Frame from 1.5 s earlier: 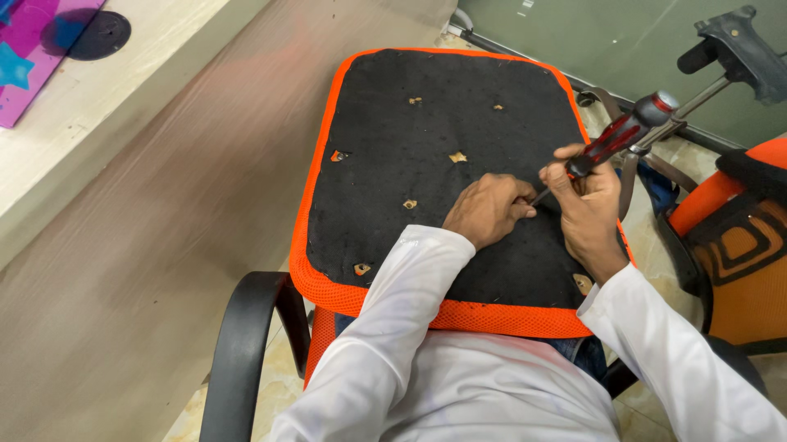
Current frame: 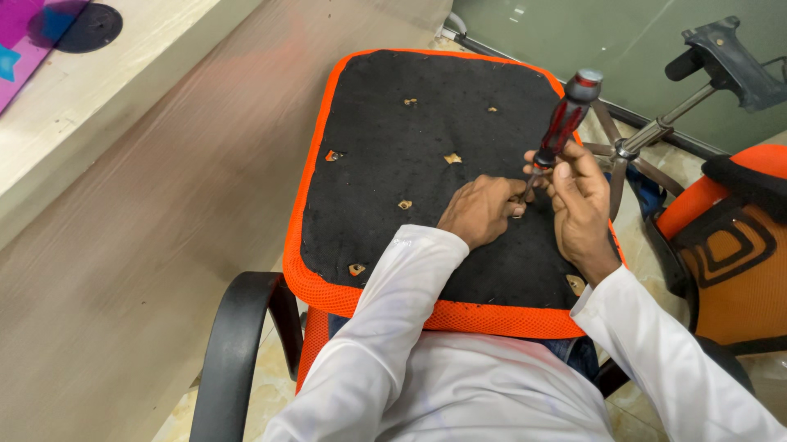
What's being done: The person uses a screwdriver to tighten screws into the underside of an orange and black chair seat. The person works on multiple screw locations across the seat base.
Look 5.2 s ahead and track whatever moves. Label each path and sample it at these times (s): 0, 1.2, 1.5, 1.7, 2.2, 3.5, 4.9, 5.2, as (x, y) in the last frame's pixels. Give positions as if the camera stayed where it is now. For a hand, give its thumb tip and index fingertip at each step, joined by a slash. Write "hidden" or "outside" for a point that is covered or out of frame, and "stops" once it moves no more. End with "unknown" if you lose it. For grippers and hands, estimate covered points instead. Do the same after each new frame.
red and black screwdriver: (559, 131) (580, 138) (568, 135) (564, 134) (578, 132) (574, 132) (575, 136) (567, 139)
right hand: (561, 168)/(553, 143) (549, 170)/(547, 149) (563, 168)/(546, 146) (547, 171)/(551, 149) (564, 164)/(552, 141) (560, 168)/(552, 143) (564, 168)/(551, 136) (541, 178)/(553, 158)

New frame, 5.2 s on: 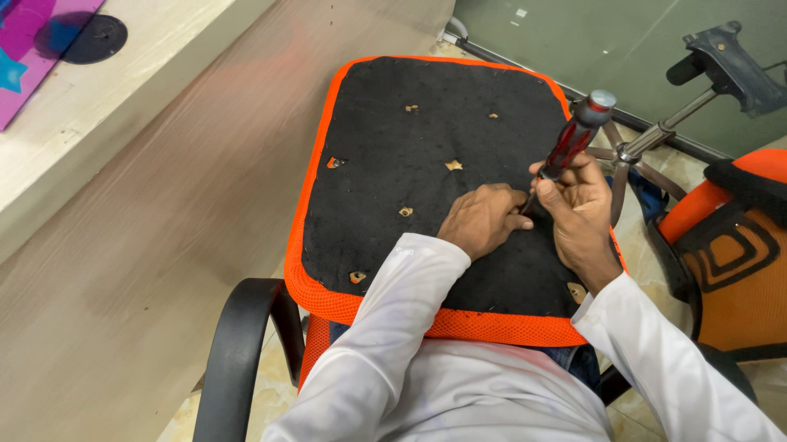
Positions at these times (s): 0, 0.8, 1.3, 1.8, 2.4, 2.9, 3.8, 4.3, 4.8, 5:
red and black screwdriver: (569, 145) (576, 142) (569, 140) (580, 147) (593, 136) (597, 147) (604, 153) (626, 144) (623, 152) (622, 159)
orange and black chair seat: (453, 194) (452, 195) (455, 191) (458, 186) (456, 182) (461, 176) (475, 182) (469, 177) (472, 182) (475, 184)
left hand: (529, 225)/(518, 218) (533, 226)/(526, 213) (533, 224)/(524, 215) (541, 220)/(530, 211) (539, 220)/(526, 209) (544, 212)/(534, 205) (556, 209)/(545, 209) (552, 203)/(545, 205) (548, 215)/(542, 213) (549, 216)/(544, 219)
right hand: (542, 183)/(555, 163) (552, 177)/(557, 159) (560, 178)/(548, 154) (545, 187)/(553, 156) (578, 166)/(564, 140) (572, 176)/(568, 148) (588, 175)/(581, 151) (609, 161)/(594, 151) (603, 172)/(594, 160) (602, 177)/(593, 163)

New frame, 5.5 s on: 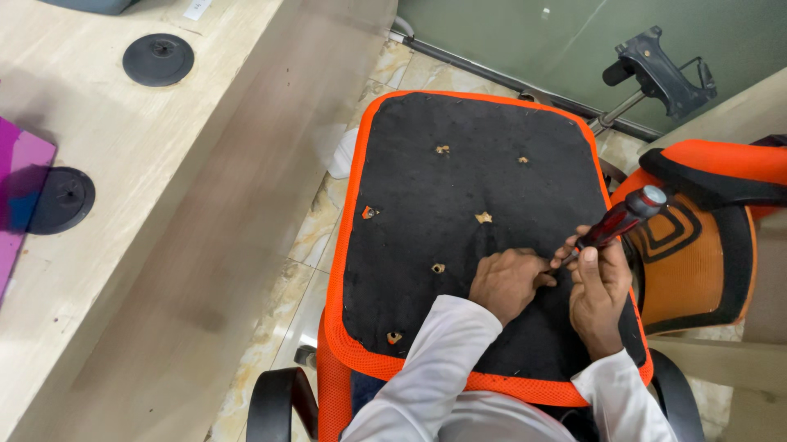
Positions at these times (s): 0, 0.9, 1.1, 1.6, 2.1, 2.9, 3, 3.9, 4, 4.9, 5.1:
red and black screwdriver: (607, 228) (633, 252) (621, 251) (597, 240) (609, 233) (603, 235) (602, 239) (597, 239) (591, 237) (574, 240) (568, 240)
orange and black chair seat: (482, 241) (478, 244) (479, 250) (482, 255) (480, 263) (475, 257) (473, 257) (472, 255) (472, 255) (478, 257) (478, 258)
left hand: (555, 279)/(543, 275) (557, 295)/(555, 278) (556, 298)/(551, 282) (553, 294)/(545, 283) (549, 298)/(530, 295) (541, 290)/(539, 280) (540, 290)/(540, 278) (539, 286)/(538, 276) (538, 287)/(534, 280) (543, 291)/(536, 277) (544, 292)/(539, 279)
right hand: (589, 247)/(581, 230) (629, 271)/(608, 246) (606, 271)/(595, 249) (574, 268)/(580, 251) (584, 257)/(574, 245) (582, 263)/(571, 236) (594, 262)/(574, 232) (592, 260)/(585, 228) (584, 263)/(581, 235) (567, 272)/(564, 243) (563, 272)/(560, 244)

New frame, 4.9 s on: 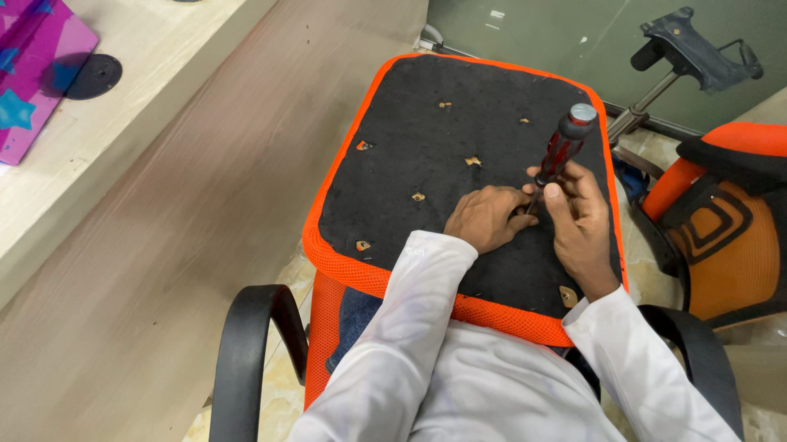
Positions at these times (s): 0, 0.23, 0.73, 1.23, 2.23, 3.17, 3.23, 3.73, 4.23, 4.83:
red and black screwdriver: (557, 155) (551, 156) (550, 155) (540, 160) (581, 152) (581, 142) (582, 145) (598, 149) (585, 145) (590, 141)
right hand: (550, 188)/(549, 163) (547, 188)/(545, 164) (549, 189)/(546, 165) (540, 194)/(552, 170) (552, 179)/(567, 155) (550, 184)/(563, 155) (549, 184)/(564, 158) (553, 181)/(560, 144) (545, 185)/(558, 161) (557, 179)/(564, 154)

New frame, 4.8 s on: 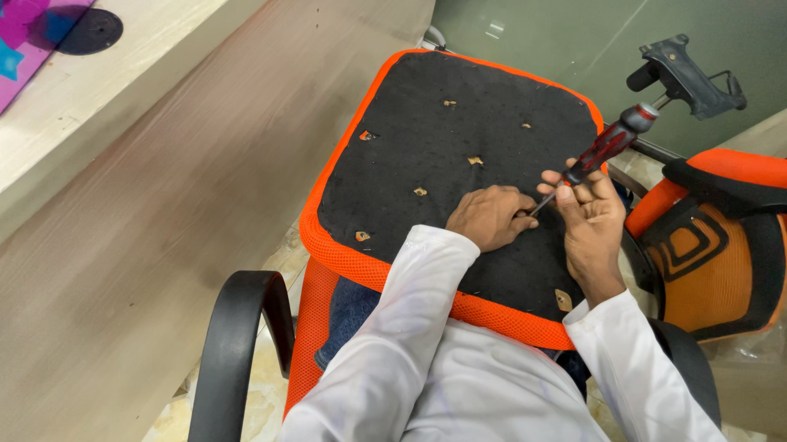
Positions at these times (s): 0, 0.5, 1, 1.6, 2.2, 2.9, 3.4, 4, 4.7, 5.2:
red and black screwdriver: (595, 155) (598, 155) (601, 170) (596, 151) (578, 149) (606, 160) (603, 175) (603, 149) (595, 152) (606, 153)
left hand: (536, 226)/(527, 221) (534, 225)/(529, 220) (536, 227)/(533, 219) (531, 226)/(529, 216) (543, 217)/(532, 217) (545, 225)/(541, 216) (542, 224)/(535, 218) (534, 224)/(536, 219) (539, 221)/(543, 203) (539, 223)/(539, 215)
right hand: (560, 189)/(568, 166) (572, 187)/(573, 158) (549, 194)/(574, 176) (563, 191)/(574, 154) (545, 195)/(564, 169) (579, 186)/(586, 168) (538, 193)/(563, 175) (586, 187)/(583, 146) (555, 189)/(569, 157) (593, 181)/(586, 146)

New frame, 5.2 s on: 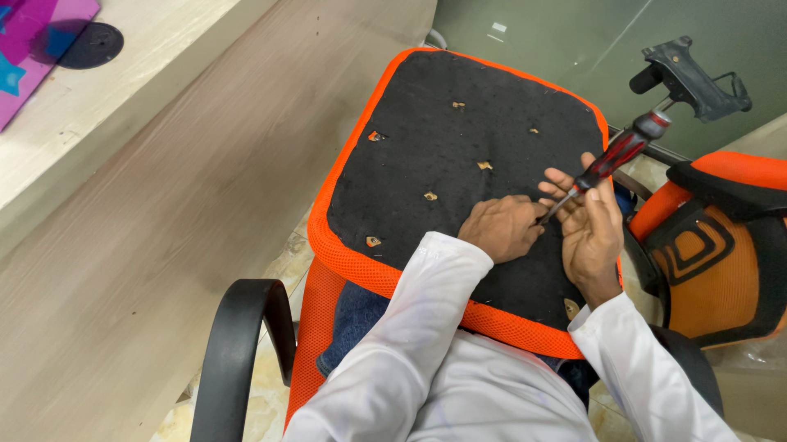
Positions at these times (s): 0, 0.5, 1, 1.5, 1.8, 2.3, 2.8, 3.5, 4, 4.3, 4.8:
red and black screwdriver: (607, 162) (603, 169) (596, 156) (604, 164) (595, 154) (602, 159) (599, 165) (591, 152) (588, 149) (593, 156) (595, 154)
right hand: (594, 190)/(587, 154) (559, 195)/(591, 182) (561, 190)/(581, 168) (558, 187)/(580, 169) (570, 187)/(583, 162) (566, 188)/(581, 158) (555, 191)/(582, 176) (558, 190)/(576, 166) (567, 187)/(573, 160) (561, 188)/(583, 170) (579, 184)/(579, 153)

